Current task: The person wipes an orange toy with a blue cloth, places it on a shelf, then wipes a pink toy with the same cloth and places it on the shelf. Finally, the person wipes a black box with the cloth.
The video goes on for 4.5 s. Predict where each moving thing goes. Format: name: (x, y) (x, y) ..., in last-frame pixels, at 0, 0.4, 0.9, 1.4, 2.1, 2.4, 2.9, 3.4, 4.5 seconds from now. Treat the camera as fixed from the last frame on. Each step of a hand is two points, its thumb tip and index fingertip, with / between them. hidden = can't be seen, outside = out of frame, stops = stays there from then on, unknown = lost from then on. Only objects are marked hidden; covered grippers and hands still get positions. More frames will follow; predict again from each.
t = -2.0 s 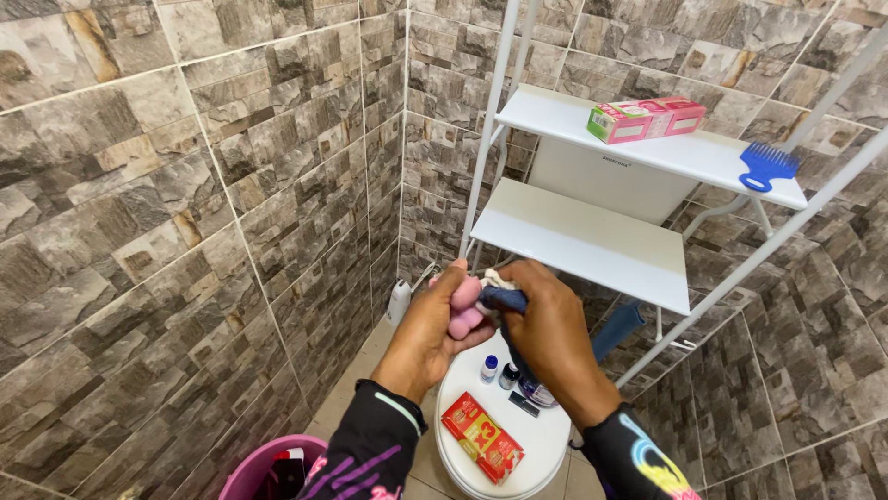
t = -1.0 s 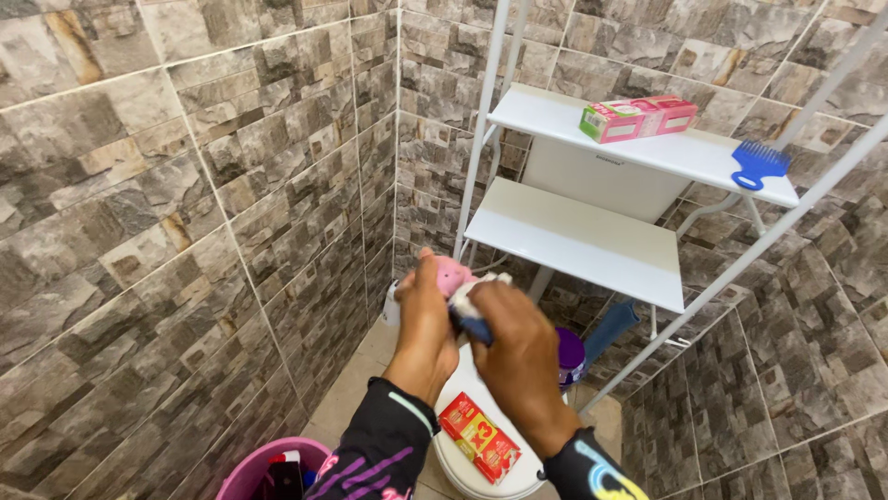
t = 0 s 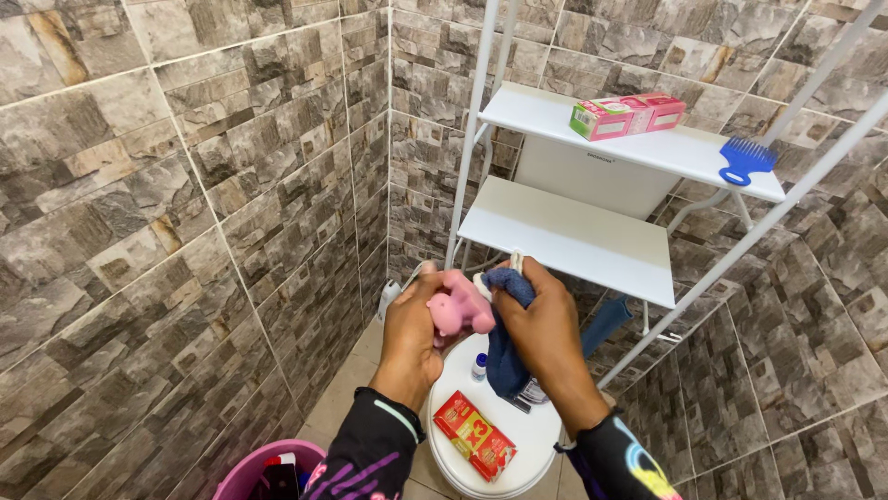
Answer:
pink animal toy: (458, 306) (481, 315) (457, 300) (433, 291) (502, 327) (477, 310) (456, 287) (450, 297) (452, 299)
blue cloth: (505, 322) (518, 307) (491, 297) (515, 321) (535, 295) (553, 285) (518, 309) (528, 315) (502, 306)
left hand: (427, 261)/(455, 274) (516, 314)/(506, 309) (485, 321)/(490, 278) (451, 304)/(471, 271) (515, 361)/(538, 321) (501, 339)/(508, 296) (481, 308)/(474, 285) (429, 258)/(464, 269) (439, 258)/(473, 265)
right hand: (496, 290)/(498, 272) (507, 281)/(511, 265) (489, 299)/(483, 279) (554, 275)/(510, 278) (560, 275)/(521, 272) (553, 280)/(560, 246) (523, 313)/(504, 268) (517, 296)/(516, 267) (478, 311)/(482, 280)

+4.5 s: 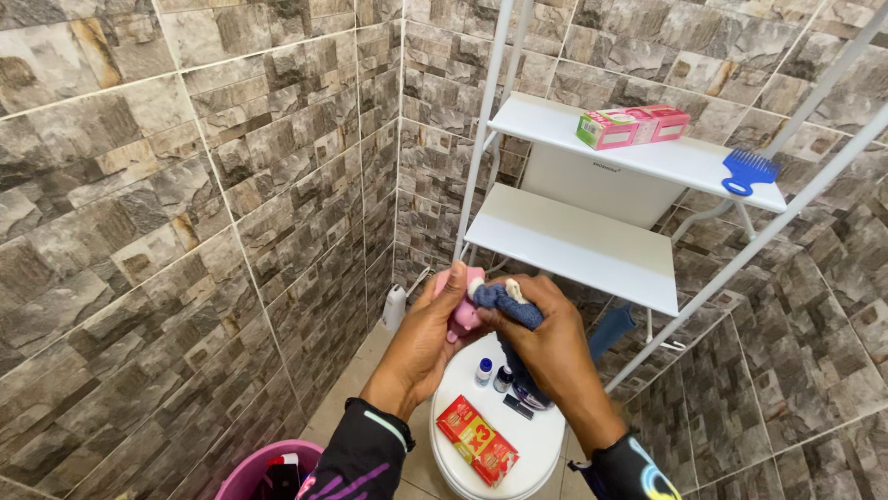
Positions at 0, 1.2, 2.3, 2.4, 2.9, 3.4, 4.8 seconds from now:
pink animal toy: (463, 306) (478, 309) (472, 309) (473, 308) (467, 294) (458, 304) (449, 279)
blue cloth: (512, 314) (511, 314) (504, 317) (503, 319) (497, 309) (494, 305) (471, 316)
left hand: (452, 265)/(484, 273) (466, 277)/(497, 291) (467, 291)/(486, 291) (464, 295)/(483, 294) (454, 273)/(469, 268) (448, 274)/(452, 260) (450, 274)/(446, 265)
right hand: (488, 318)/(493, 288) (509, 312)/(504, 290) (505, 315)/(501, 299) (503, 320)/(501, 301) (502, 318)/(498, 291) (493, 313)/(481, 282) (487, 317)/(470, 285)

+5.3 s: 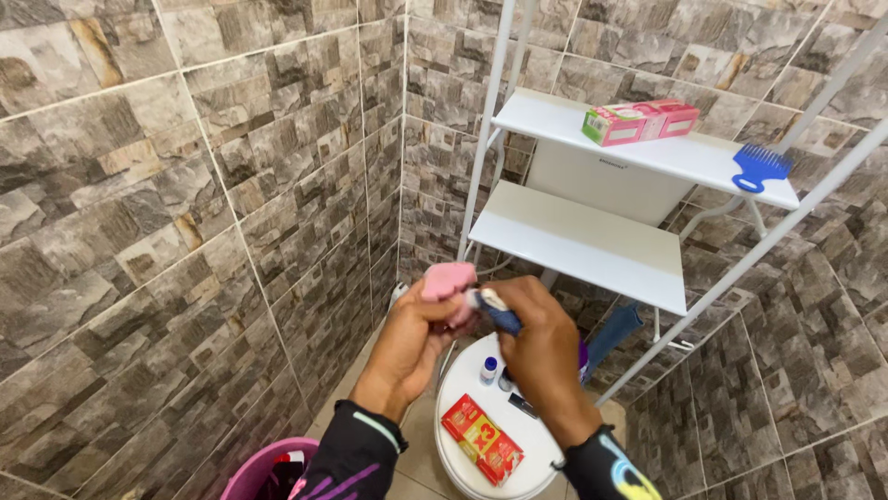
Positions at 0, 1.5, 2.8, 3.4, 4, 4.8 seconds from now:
pink animal toy: (450, 287) (468, 311) (479, 345) (462, 315) (447, 315) (451, 329)
blue cloth: (497, 312) (512, 312) (488, 326) (527, 325) (480, 310) (471, 313)
left hand: (459, 294)/(472, 266) (468, 297)/(471, 290) (494, 370)/(496, 325) (453, 284)/(474, 304) (432, 281)/(457, 299) (440, 281)/(443, 316)
right hand: (505, 320)/(488, 286) (497, 303)/(504, 294) (498, 330)/(483, 303) (511, 299)/(505, 283) (482, 316)/(477, 295) (471, 312)/(463, 288)

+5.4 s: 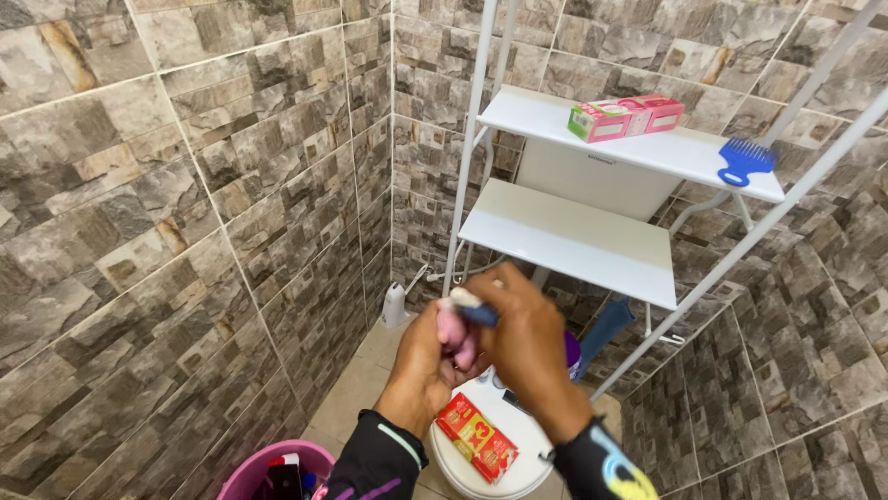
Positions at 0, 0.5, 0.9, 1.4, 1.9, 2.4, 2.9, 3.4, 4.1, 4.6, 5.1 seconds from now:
pink animal toy: (455, 335) (430, 312) (436, 299) (457, 328) (466, 317) (481, 338) (469, 322) (446, 312) (462, 322) (448, 324) (413, 299)
blue cloth: (473, 310) (462, 326) (459, 343) (491, 315) (509, 332) (516, 321) (496, 314) (488, 328) (508, 343) (491, 347) (438, 327)
left hand: (441, 295)/(444, 328) (399, 285)/(436, 288) (407, 271)/(435, 281) (439, 283)/(451, 294) (475, 312)/(477, 291) (489, 353)/(474, 276) (462, 294)/(469, 299) (430, 288)/(441, 293) (437, 298)/(448, 299) (429, 287)/(444, 293) (381, 279)/(420, 284)
right hand: (474, 319)/(461, 295) (480, 329)/(461, 308) (466, 341)/(447, 322) (471, 310)/(471, 287) (488, 304)/(491, 290) (501, 323)/(503, 302) (501, 318)/(489, 292) (474, 316)/(484, 304) (487, 305)/(486, 294) (469, 309)/(468, 302) (446, 332)/(438, 312)

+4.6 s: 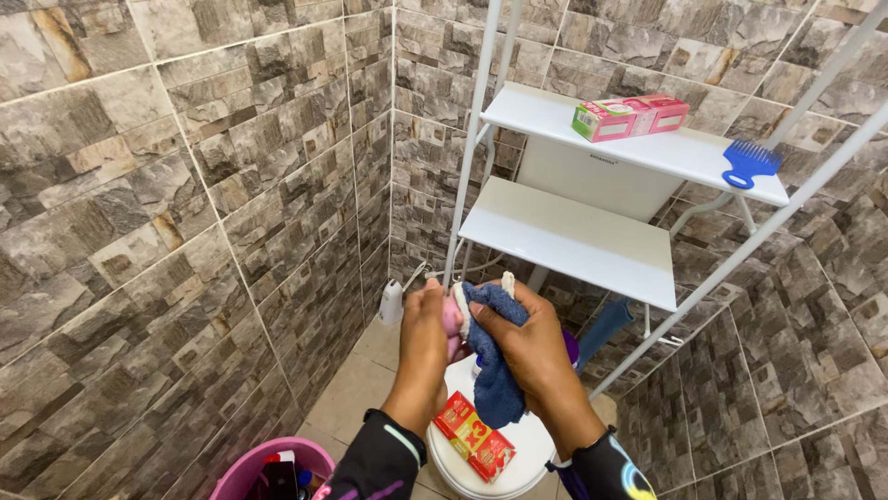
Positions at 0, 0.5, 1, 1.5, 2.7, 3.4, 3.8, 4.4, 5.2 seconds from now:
pink animal toy: (451, 322) (415, 297) (423, 298) (482, 261) (465, 278) (445, 261) (440, 263) (470, 244) hidden
blue cloth: (495, 347) (442, 326) (451, 325) (528, 267) (521, 309) (460, 295) (457, 298) (577, 259) (486, 202)
left hand: (433, 285)/(448, 291) (384, 275)/(424, 281) (394, 255)/(423, 284) (486, 212)/(490, 232) (430, 252)/(459, 253) (422, 246)/(456, 255) (418, 247)/(449, 268) (446, 197)/(452, 223) (436, 204)/(457, 203)
right hand: (474, 308)/(472, 300) (451, 332)/(443, 311) (455, 332)/(450, 308) (515, 267)/(523, 248) (510, 276)/(506, 258) (470, 303)/(454, 270) (461, 301)/(449, 276) (613, 244)/(607, 216) (474, 240)/(470, 211)

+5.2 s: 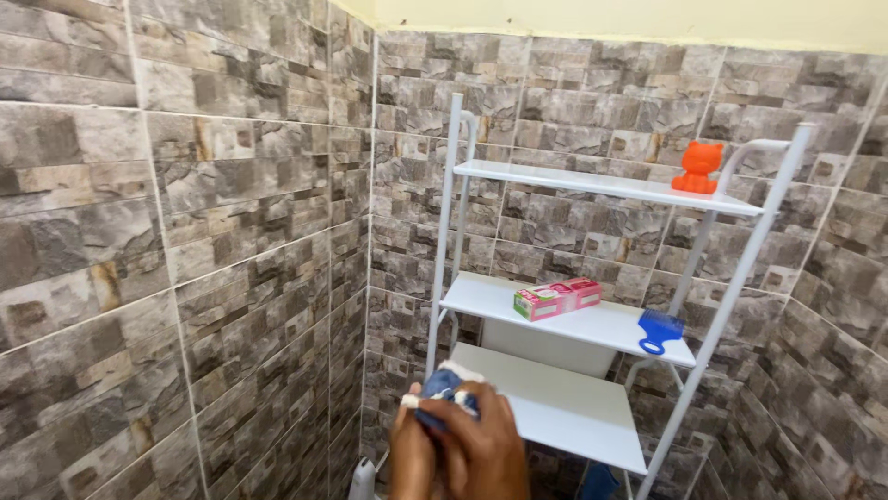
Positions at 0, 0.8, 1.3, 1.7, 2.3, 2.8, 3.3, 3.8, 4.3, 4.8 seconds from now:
pink animal toy: hidden (545, 271) (632, 167) (633, 160) (669, 165) (669, 165) hidden hidden hidden hidden
blue cloth: (447, 390) (711, 306) (842, 234) (851, 237) (802, 272) (681, 331) (677, 400) (632, 417) (596, 426) (587, 430)
left hand: (410, 388)/(429, 384) (513, 260)/(531, 261) (623, 169)/(613, 154) (630, 182)/(607, 148) (631, 177)/(618, 149) (416, 305)/(423, 296) (239, 425)/(245, 412) outside/(149, 480) outside outside
right hand: (440, 425)/(435, 400) (705, 268)/(692, 254) (825, 187)/(809, 170) (834, 193)/(818, 180) (793, 233)/(775, 216) (704, 321)/(699, 290) (695, 398)/(662, 375) (648, 415)/(621, 404) (608, 420)/(584, 403) (604, 409)/(592, 397)

